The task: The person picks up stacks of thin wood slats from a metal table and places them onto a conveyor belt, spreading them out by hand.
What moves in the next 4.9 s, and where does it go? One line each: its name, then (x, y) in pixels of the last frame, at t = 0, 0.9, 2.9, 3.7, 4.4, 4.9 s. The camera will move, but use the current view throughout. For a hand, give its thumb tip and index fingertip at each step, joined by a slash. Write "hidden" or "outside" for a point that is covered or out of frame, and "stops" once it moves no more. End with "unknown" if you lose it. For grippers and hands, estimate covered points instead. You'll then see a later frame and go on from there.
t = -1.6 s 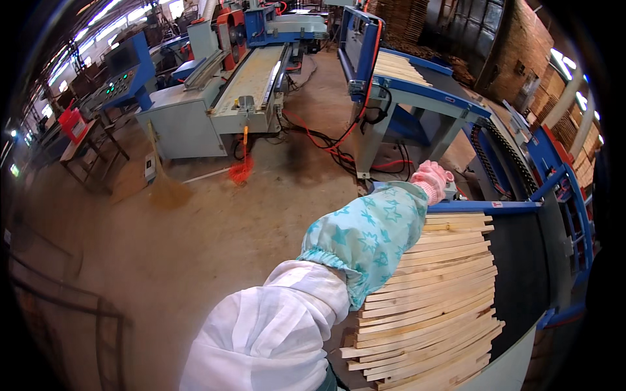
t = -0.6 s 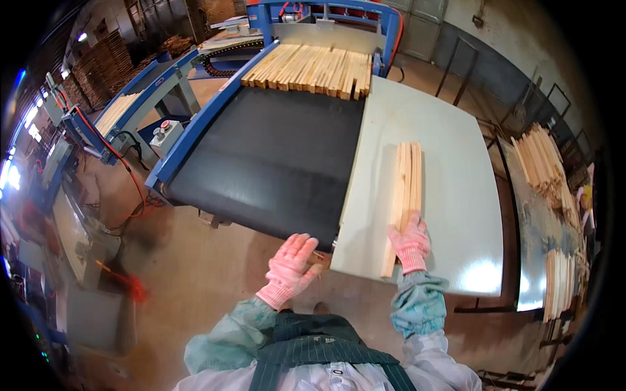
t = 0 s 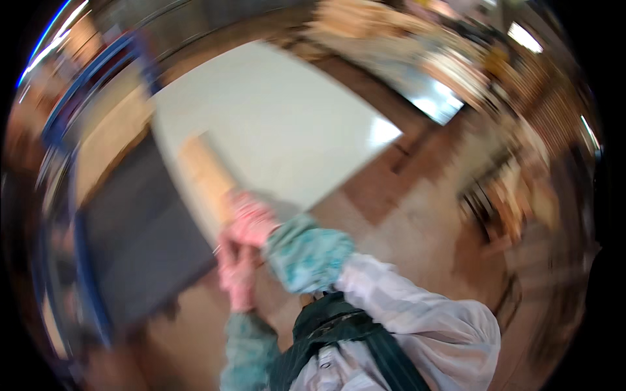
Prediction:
large stack of thin wood slats: hidden (530, 132) (530, 132) (527, 149) (526, 128) (521, 136)
left hand: (240, 242)/(222, 230) (380, 195)/(389, 169) (457, 126)/(461, 127) (518, 175)/(522, 180) (498, 133)/(500, 137) (482, 125)/(493, 129)
right hand: (227, 228)/(232, 200) (377, 231)/(379, 226) (485, 152)/(486, 154) (492, 155)/(487, 169) (497, 164)/(499, 178) (469, 155)/(470, 173)

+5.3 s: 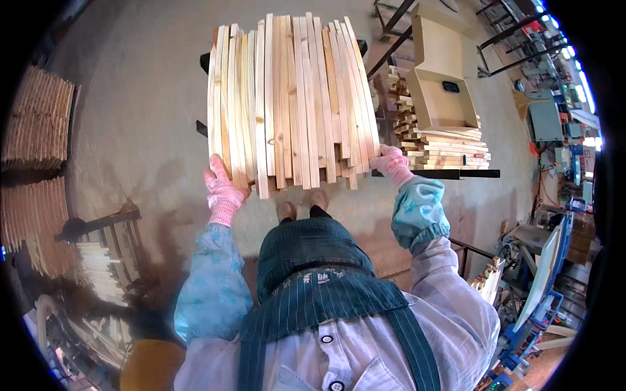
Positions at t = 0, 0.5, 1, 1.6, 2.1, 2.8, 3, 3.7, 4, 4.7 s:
large stack of thin wood slats: (291, 106) (289, 128) (293, 126) (295, 117) (286, 158) (268, 163) (270, 133) (479, 142) (494, 195) (517, 213)
left hand: (248, 188)/(211, 155) (247, 226)/(215, 193) (220, 181)/(206, 169) (230, 182)/(216, 161) (211, 192)/(221, 190) (183, 206)/(194, 201) (160, 180)/(176, 173) (408, 57)/(416, 74) (463, 112)/(463, 129) (509, 144)/(503, 156)
right hand: (369, 162)/(375, 155) (367, 201)/(373, 189) (368, 206)/(377, 190) (373, 174)/(378, 160) (372, 174)/(360, 181) (362, 182)/(343, 179) (359, 169)/(343, 159) (461, 221)/(453, 199) (450, 267)/(446, 258) (468, 268)/(465, 254)

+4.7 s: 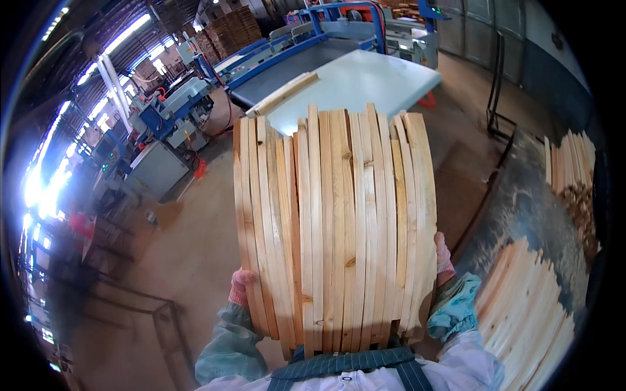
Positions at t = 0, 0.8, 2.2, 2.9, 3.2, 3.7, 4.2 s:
narrow bundle of wood slats: (283, 94) (283, 94) (283, 94) (283, 94) (283, 94) (291, 72) (231, 58)
large stack of thin wood slats: (335, 230) (319, 236) (357, 171) (390, 161) (393, 158) (387, 156) (321, 115)
left hand: (248, 276)/(266, 265) (297, 312)/(300, 292) (428, 195)/(435, 197) (259, 207)/(260, 200) (286, 128)/(283, 119) (324, 122)/(317, 116) (273, 97)/(271, 92)
right hand: (438, 231)/(416, 233) (359, 156)/(347, 167) (338, 99)/(340, 99) (445, 115)/(458, 108) (453, 170)/(466, 173) (447, 179)/(461, 182) (348, 107)/(368, 107)

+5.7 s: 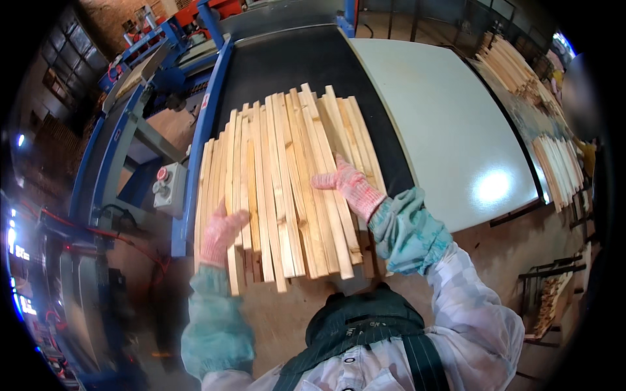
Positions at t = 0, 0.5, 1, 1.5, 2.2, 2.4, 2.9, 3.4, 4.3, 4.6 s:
large stack of thin wood slats: (284, 186) (324, 182) (293, 187) (286, 45) stops
small bundle of pale wood slats: hidden hidden (412, 168) (421, 162) (435, 154) (436, 160) (431, 153) (432, 153) (423, 172) (411, 167)
left hand: (242, 215)/(232, 197) (383, 219)/(347, 192) (385, 224)/(372, 194) (428, 239)/(426, 209) (189, 206)/(171, 193) (168, 192)/(149, 184) (173, 186)/(151, 173) (315, 216)/(304, 187) (412, 210)/(391, 187) (398, 201)/(376, 179)
right hand: (313, 183)/(324, 162) (453, 193)/(439, 165) (406, 168)/(416, 148) (418, 160)/(427, 141) (431, 171)/(447, 145) (433, 178)/(449, 152) (426, 174)/(444, 151) (423, 175)/(442, 151) (420, 199)/(431, 175) (410, 192)/(419, 164)

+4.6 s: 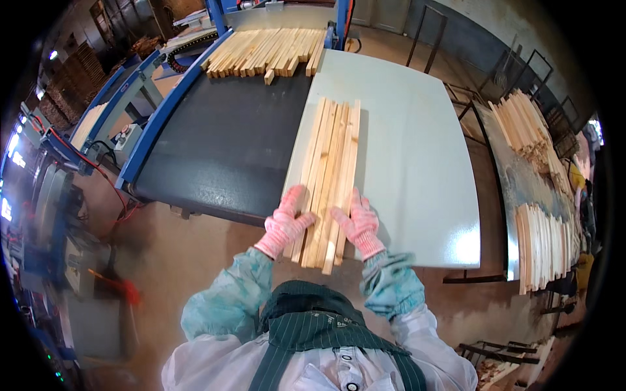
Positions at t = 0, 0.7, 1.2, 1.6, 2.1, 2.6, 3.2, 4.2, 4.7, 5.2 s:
small bundle of pale wood slats: (329, 182) (355, 163) (325, 129) stops
left hand: (314, 215)/(300, 187) (339, 199)/(326, 170) (287, 250)/(265, 231) (279, 321)/(268, 317) (285, 362)/(278, 358) (299, 369)/(293, 364) (367, 328)/(358, 316) (434, 285)/(429, 278) (509, 279)/(506, 277) (529, 247)/(527, 239)
right hand: (332, 211)/(359, 187) (375, 194)/(375, 181) (375, 186)/(372, 183) (390, 208)/(382, 206) (360, 307)/(357, 303) (376, 316)/(372, 308) (412, 347)/(414, 344) (447, 330)/(446, 329) (494, 295)/(491, 295) (532, 273)/(532, 273)

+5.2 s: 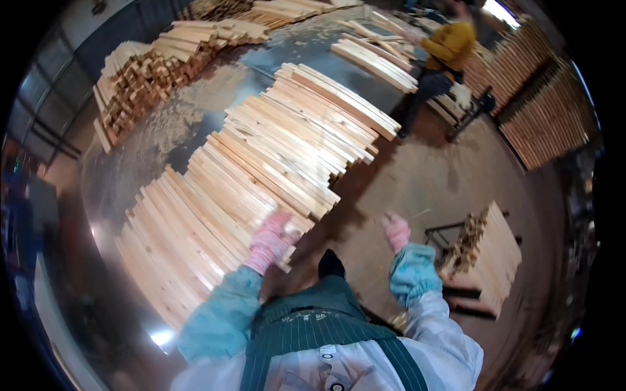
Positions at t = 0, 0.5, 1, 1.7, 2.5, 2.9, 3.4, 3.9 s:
thick bundle of a few wood slats: (347, 98) (347, 98) (291, 158) (155, 332) (69, 371) (28, 239) (21, 247) (37, 251)
left hand: (297, 233)/(288, 214) (283, 201)/(260, 191) (270, 210)/(250, 179) (145, 351)/(131, 329) (80, 376)/(72, 360) (37, 265)/(32, 252) (24, 266)/(19, 259) (101, 302)/(99, 284)
right hand: (381, 221)/(385, 213) (362, 139)/(374, 115) (340, 218)/(358, 177) (167, 323)/(167, 314) (62, 353)/(63, 353) (70, 294)/(70, 286) (80, 293)/(81, 287) (135, 361)/(139, 355)

